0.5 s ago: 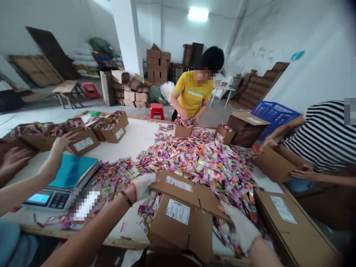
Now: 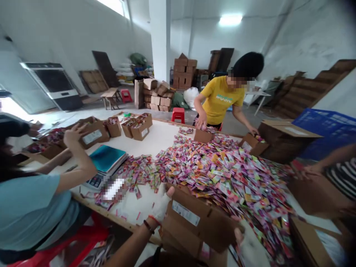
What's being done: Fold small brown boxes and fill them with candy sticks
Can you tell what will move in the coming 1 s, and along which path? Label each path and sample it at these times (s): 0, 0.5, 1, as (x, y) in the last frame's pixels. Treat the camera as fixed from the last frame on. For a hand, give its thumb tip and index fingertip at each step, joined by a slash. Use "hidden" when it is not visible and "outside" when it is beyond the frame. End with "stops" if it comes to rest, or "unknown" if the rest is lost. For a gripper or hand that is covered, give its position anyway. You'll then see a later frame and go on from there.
left hand: (172, 185)/(172, 186) (185, 201)/(182, 190) (190, 218)/(182, 225)
right hand: (233, 226)/(228, 220) (235, 216)/(233, 214) (223, 216)/(220, 206)

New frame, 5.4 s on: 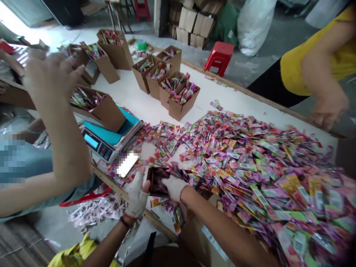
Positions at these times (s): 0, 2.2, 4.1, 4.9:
small brown cardboard box: (158, 183) (174, 193) (153, 188) (157, 193)
small brown cardboard box: (207, 237) (207, 237) (207, 237) outside
left hand: (147, 181)/(145, 169) (170, 191)/(168, 196) (134, 181)/(136, 176) (208, 223)/(210, 224)
right hand: (165, 192)/(158, 186) (205, 172)/(201, 168) (171, 190)/(177, 196) outside

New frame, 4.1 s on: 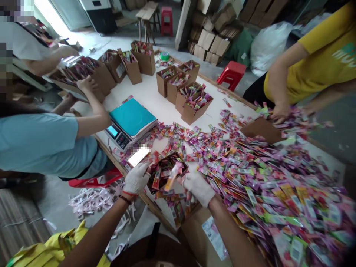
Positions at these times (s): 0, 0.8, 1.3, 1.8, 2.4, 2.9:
small brown cardboard box: (166, 176) (166, 168) stops
small brown cardboard box: (209, 237) outside outside outside outside outside
left hand: (149, 168)/(150, 165) (212, 216)/(213, 217) (225, 248)/(215, 216) outside/(244, 249) outside outside
right hand: (183, 179)/(186, 186) outside outside unknown

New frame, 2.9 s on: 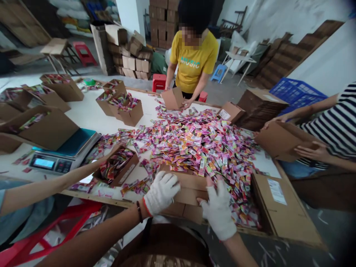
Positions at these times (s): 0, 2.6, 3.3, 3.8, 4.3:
small brown cardboard box: (186, 188) (137, 130) (141, 131) (139, 122) (140, 124)
handful of candy sticks: hidden (162, 124) (157, 126) (153, 128) (143, 136)
left hand: (177, 190)/(180, 185) (130, 135)/(129, 136) (140, 139)/(140, 142) (135, 123)/(133, 121) (134, 127)/(133, 122)
right hand: (202, 196)/(206, 179) (160, 125)/(163, 121) unknown

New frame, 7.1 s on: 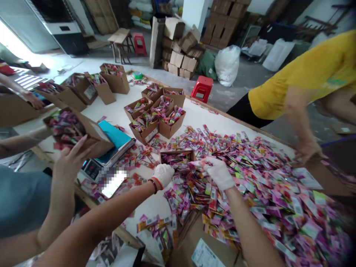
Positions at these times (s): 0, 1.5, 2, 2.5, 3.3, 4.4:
small brown cardboard box: (177, 161) (187, 111) stops
small brown cardboard box: (207, 248) outside outside outside outside (198, 216)
left hand: (168, 173)/(169, 173) outside/(192, 249) outside/(200, 258) outside outside (185, 203)/(180, 171)

